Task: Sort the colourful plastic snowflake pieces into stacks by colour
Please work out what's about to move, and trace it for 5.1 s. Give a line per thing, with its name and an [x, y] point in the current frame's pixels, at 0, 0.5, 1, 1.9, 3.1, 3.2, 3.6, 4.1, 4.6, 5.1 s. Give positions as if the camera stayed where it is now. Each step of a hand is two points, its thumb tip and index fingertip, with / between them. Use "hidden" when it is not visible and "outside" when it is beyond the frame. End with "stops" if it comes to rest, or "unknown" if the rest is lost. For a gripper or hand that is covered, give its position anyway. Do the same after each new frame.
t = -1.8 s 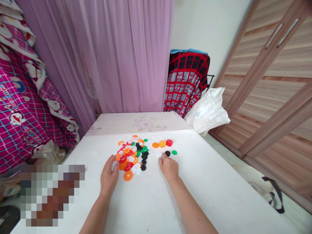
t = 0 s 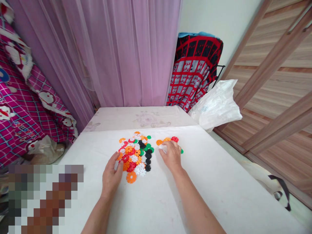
black snowflake piece: [149, 152] [149, 152] [149, 152] [150, 153] [174, 152] [173, 152] [173, 152] [173, 152] hidden hidden
black snowflake piece: hidden hidden hidden hidden [148, 157] [148, 157] [148, 157] [148, 157] [163, 150] [174, 151]
right hand: [162, 149]/[162, 145] [163, 155]/[163, 152] [163, 155]/[163, 152] [150, 155]/[148, 151] [175, 152]/[172, 147] [170, 152]/[167, 149] [150, 160]/[147, 155] [147, 159]/[144, 154] [163, 153]/[162, 145] [175, 153]/[173, 145]

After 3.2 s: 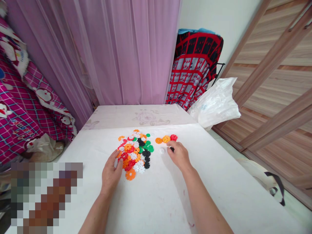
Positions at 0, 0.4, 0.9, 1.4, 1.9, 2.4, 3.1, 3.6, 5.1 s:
black snowflake piece: [147, 154] [147, 154] [147, 154] [163, 147] [173, 148] [172, 149] [172, 149] hidden hidden
black snowflake piece: hidden hidden hidden [147, 153] [147, 153] [147, 153] [147, 152] [172, 145] [172, 149]
right hand: [169, 149]/[166, 146] [150, 157]/[146, 152] [146, 156]/[143, 151] [162, 150]/[161, 143] [174, 150]/[172, 142] [177, 148]/[174, 142] [149, 156]/[146, 151] [171, 146]/[173, 139] [153, 163]/[149, 160]

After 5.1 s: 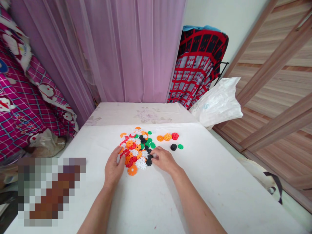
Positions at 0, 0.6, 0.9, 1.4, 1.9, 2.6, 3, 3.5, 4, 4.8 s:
black snowflake piece: [151, 157] [157, 151] [177, 144] [174, 146] [174, 147] [174, 147] [174, 147] [174, 147] hidden hidden
black snowflake piece: hidden [149, 150] [149, 150] [149, 150] [149, 150] [149, 150] [149, 150] [150, 151] [168, 145] [174, 147]
right hand: [154, 160]/[150, 156] [158, 154]/[157, 150] [178, 146]/[178, 144] [175, 147]/[175, 143] [175, 138]/[170, 131] [173, 137]/[166, 133] [164, 141]/[159, 140] [151, 154]/[148, 149] [167, 147]/[168, 140] [176, 146]/[177, 139]

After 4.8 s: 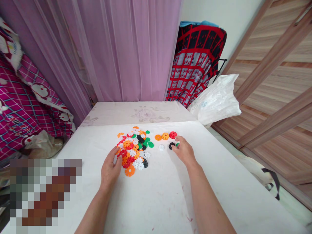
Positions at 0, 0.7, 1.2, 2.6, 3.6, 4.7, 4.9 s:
white snowflake piece: [148, 155] [148, 155] [161, 150] [161, 148] hidden hidden hidden
white snowflake piece: hidden hidden hidden [142, 153] [142, 154] [159, 146] [159, 146]
right hand: [175, 145]/[175, 138] [151, 157]/[147, 153] [160, 152]/[159, 147] [162, 150]/[162, 145] [141, 156]/[142, 150] [158, 150]/[158, 142] [159, 150]/[158, 142]

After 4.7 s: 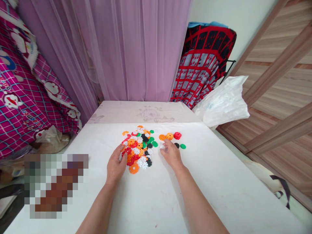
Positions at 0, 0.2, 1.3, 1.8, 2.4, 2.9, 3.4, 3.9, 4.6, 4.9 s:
white snowflake piece: [150, 151] [150, 151] [151, 151] [164, 145] [163, 148] stops
left hand: [124, 153]/[125, 146] [124, 153]/[125, 146] [125, 153]/[125, 146] [124, 153]/[124, 146] [125, 153]/[124, 146] [124, 153]/[124, 146] [124, 153]/[124, 145] [141, 168]/[134, 149] [139, 147]/[132, 137] [147, 143]/[145, 136]
right hand: [162, 149]/[162, 142] [163, 150]/[162, 142] [152, 154]/[150, 152] [163, 148]/[164, 144] [164, 150]/[163, 145] [168, 152]/[167, 149] [153, 157]/[153, 152] [143, 156]/[144, 149] [157, 157]/[154, 159] [158, 156]/[155, 158]

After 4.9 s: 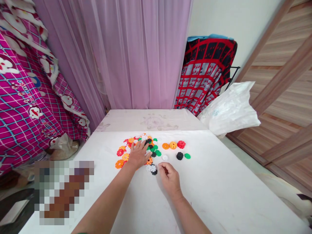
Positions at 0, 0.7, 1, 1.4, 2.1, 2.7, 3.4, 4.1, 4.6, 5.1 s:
white snowflake piece: [153, 168] [153, 168] [153, 168] [154, 166] [166, 156] stops
black snowflake piece: [155, 172] [155, 172] [155, 172] [155, 172] [155, 172] [155, 172] [156, 169] [181, 154] stops
left hand: [151, 152]/[149, 144] [127, 163]/[126, 155] [127, 164]/[126, 155] [129, 157]/[128, 151] [126, 157]/[126, 150] stops
right hand: [161, 166]/[158, 168] [154, 170]/[155, 167] [154, 169]/[154, 162] [155, 168]/[155, 164] [166, 159]/[168, 153] [166, 159]/[166, 153] [159, 171]/[159, 168] [181, 154]/[184, 152] [181, 155]/[184, 152] [155, 170]/[156, 166]

